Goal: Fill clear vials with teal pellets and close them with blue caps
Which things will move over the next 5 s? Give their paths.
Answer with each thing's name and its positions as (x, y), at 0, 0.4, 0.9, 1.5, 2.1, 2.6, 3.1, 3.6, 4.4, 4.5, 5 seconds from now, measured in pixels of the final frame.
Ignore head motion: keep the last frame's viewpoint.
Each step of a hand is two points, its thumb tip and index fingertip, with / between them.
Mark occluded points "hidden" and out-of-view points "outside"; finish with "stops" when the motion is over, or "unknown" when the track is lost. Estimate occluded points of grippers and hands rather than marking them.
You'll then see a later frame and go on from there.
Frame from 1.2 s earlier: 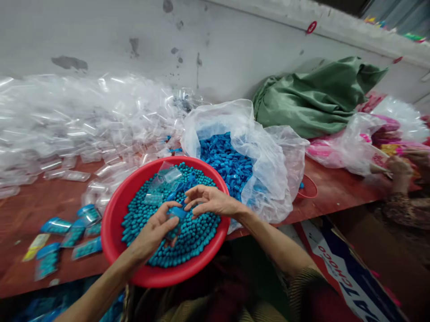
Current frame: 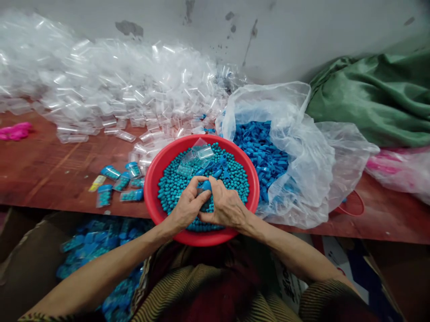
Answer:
clear plastic vial: (204, 191) (201, 186) (192, 162) (122, 171) (111, 188) hidden hidden hidden hidden hidden hidden
blue cap: (205, 185) (201, 181) (192, 157) (123, 166) hidden hidden hidden hidden hidden hidden hidden
clear plastic vial: (185, 170) (185, 170) (185, 170) (185, 170) (196, 180) (205, 188) (207, 186) (204, 189) (199, 194) (200, 194) (212, 187)
left hand: (213, 192)/(210, 183) (211, 185)/(204, 180) (200, 156)/(198, 157) (132, 169)/(128, 161) (188, 194)/(190, 197) (216, 185)/(212, 190) (215, 186)/(210, 183) (194, 200)/(196, 198) (197, 200)/(203, 193) (198, 201)/(201, 194) (220, 193)/(217, 190)
right hand: (196, 211)/(202, 179) (195, 204)/(201, 178) (186, 185)/(188, 152) (204, 189)/(202, 183) (203, 188)/(202, 189) (224, 182)/(221, 177) (224, 179)/(218, 173) (224, 180)/(219, 173) (226, 179)/(220, 173) (226, 180)/(220, 174) (229, 176)/(222, 170)

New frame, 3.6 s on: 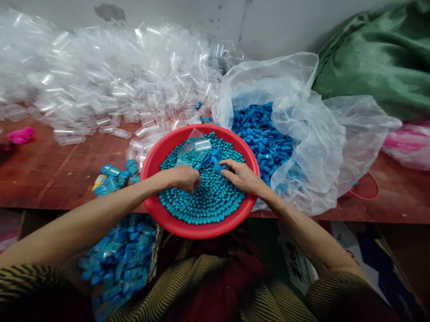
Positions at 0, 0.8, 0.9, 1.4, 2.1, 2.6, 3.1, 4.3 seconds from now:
clear plastic vial: (203, 181) (200, 186) (201, 186) (213, 179) (204, 181) stops
blue cap: (218, 166) (219, 166) (219, 166) (223, 163) (215, 174) (211, 172) (208, 173) (205, 176)
left hand: (192, 193)/(195, 191) (196, 193)/(202, 185) (197, 194)/(201, 186) (219, 185)/(216, 181) (213, 180)/(208, 179) (211, 182)/(206, 182) (212, 179)/(211, 169) (214, 183)/(212, 172)
right hand: (221, 171)/(216, 164) (223, 170)/(218, 164) (223, 170)/(217, 165) (226, 167)/(219, 161) (224, 178)/(217, 175) (224, 180)/(218, 178) (214, 176)/(211, 179) (197, 203)/(201, 160)

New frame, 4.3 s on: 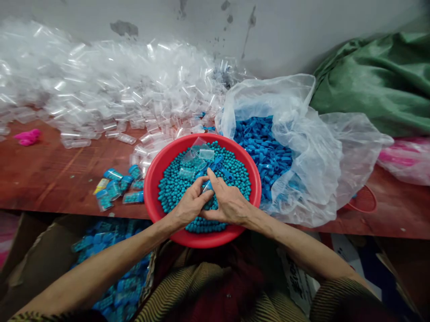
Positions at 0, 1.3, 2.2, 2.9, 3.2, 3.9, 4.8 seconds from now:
clear plastic vial: (208, 189) (121, 179) hidden hidden hidden hidden hidden
blue cap: (208, 184) (122, 174) hidden hidden hidden hidden hidden
clear plastic vial: (187, 173) (187, 173) hidden (204, 182) (197, 190) (214, 186) (209, 189)
blue cap: hidden (203, 182) (219, 181) (210, 181) (209, 192) (220, 180) (212, 183)
left hand: (217, 191)/(215, 180) (127, 177)/(122, 165) (208, 187)/(207, 189) (209, 178)/(208, 178) (207, 190)/(200, 190) (219, 187)/(217, 185) (216, 188)/(214, 178)
right hand: (200, 211)/(205, 169) (213, 202)/(206, 183) (224, 184)/(223, 181) (214, 196)/(211, 196) (211, 199)/(210, 194) (224, 183)/(215, 173) (218, 185)/(213, 186)

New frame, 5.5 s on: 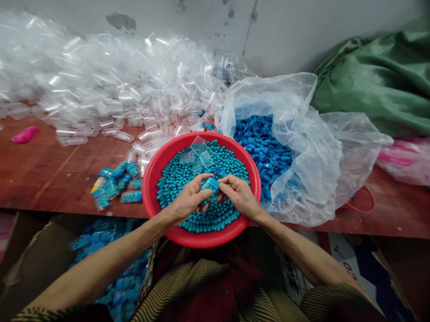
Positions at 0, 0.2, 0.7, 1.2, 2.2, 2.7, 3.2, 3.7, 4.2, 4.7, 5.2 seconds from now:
clear plastic vial: (206, 158) (206, 158) (206, 158) (206, 158) (206, 158) (206, 158) (203, 164) (208, 175) (215, 188) (217, 184) (205, 196)
blue cap: hidden hidden hidden hidden hidden hidden (226, 175) (217, 173) (224, 166) (230, 162) (227, 171)
right hand: (218, 185)/(215, 187) (218, 186)/(213, 188) (218, 184)/(218, 169) (197, 210)/(203, 174) (211, 197)/(208, 192) (207, 175)/(205, 171) (232, 176)/(227, 169) (220, 176)/(221, 173) (228, 173)/(225, 165) (228, 173)/(222, 164) (230, 179)/(224, 169)

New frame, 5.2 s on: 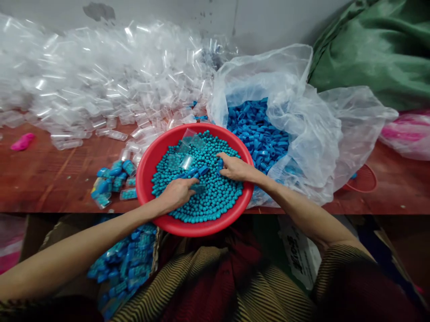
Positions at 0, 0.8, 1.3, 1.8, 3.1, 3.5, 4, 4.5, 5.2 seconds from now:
clear plastic vial: (198, 188) (209, 182) (205, 180) (200, 178) (194, 179) (196, 178) (195, 178) (179, 178) (157, 181)
blue cap: (221, 162) (218, 163) (216, 163) (207, 169) (198, 174) (200, 173) (197, 173) (181, 173) (160, 176)
left hand: (194, 191)/(197, 186) (216, 187)/(212, 184) (213, 179)/(209, 178) (207, 181)/(206, 177) (200, 178)/(198, 170) (202, 178)/(200, 166) (202, 177)/(200, 172) (182, 178)/(180, 170) (162, 184)/(160, 166)
right hand: (224, 170)/(218, 160) (223, 168)/(224, 172) (220, 168)/(219, 168) (212, 171)/(203, 170) (206, 177)/(198, 168) (198, 183)/(194, 164) (191, 196)/(193, 167) (192, 196)/(190, 166) (169, 208)/(167, 162)

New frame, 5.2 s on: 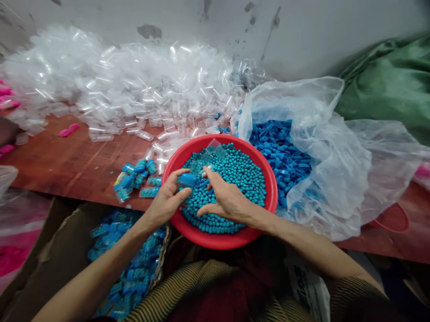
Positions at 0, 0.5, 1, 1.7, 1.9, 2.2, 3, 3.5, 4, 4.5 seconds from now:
clear plastic vial: (185, 184) (197, 197) (128, 171) (141, 181) stops
blue cap: (187, 180) (198, 193) (130, 166) (144, 173) stops
clear plastic vial: (208, 170) (208, 170) (208, 170) (201, 168) (202, 167) (207, 169) (223, 176) (221, 179) (218, 181) (222, 181)
blue cap: hidden hidden hidden hidden hidden hidden (251, 175) (243, 168) (232, 170) (227, 175)
left hand: (194, 189)/(191, 170) (205, 198)/(204, 192) (136, 169)/(126, 155) (203, 170)/(197, 164) (203, 169)/(201, 168) (203, 186)/(202, 186) (231, 178)/(230, 177) (229, 177)/(226, 177) (227, 180)/(223, 179) (232, 185)/(226, 169)
right hand: (196, 213)/(200, 168) (195, 222)/(198, 195) (205, 186)/(199, 187) (233, 170)/(228, 163) (237, 173)/(235, 172) (238, 179)/(236, 173) (247, 183)/(245, 175) (239, 172)/(238, 168) (231, 176)/(228, 163) (232, 176)/(229, 177)

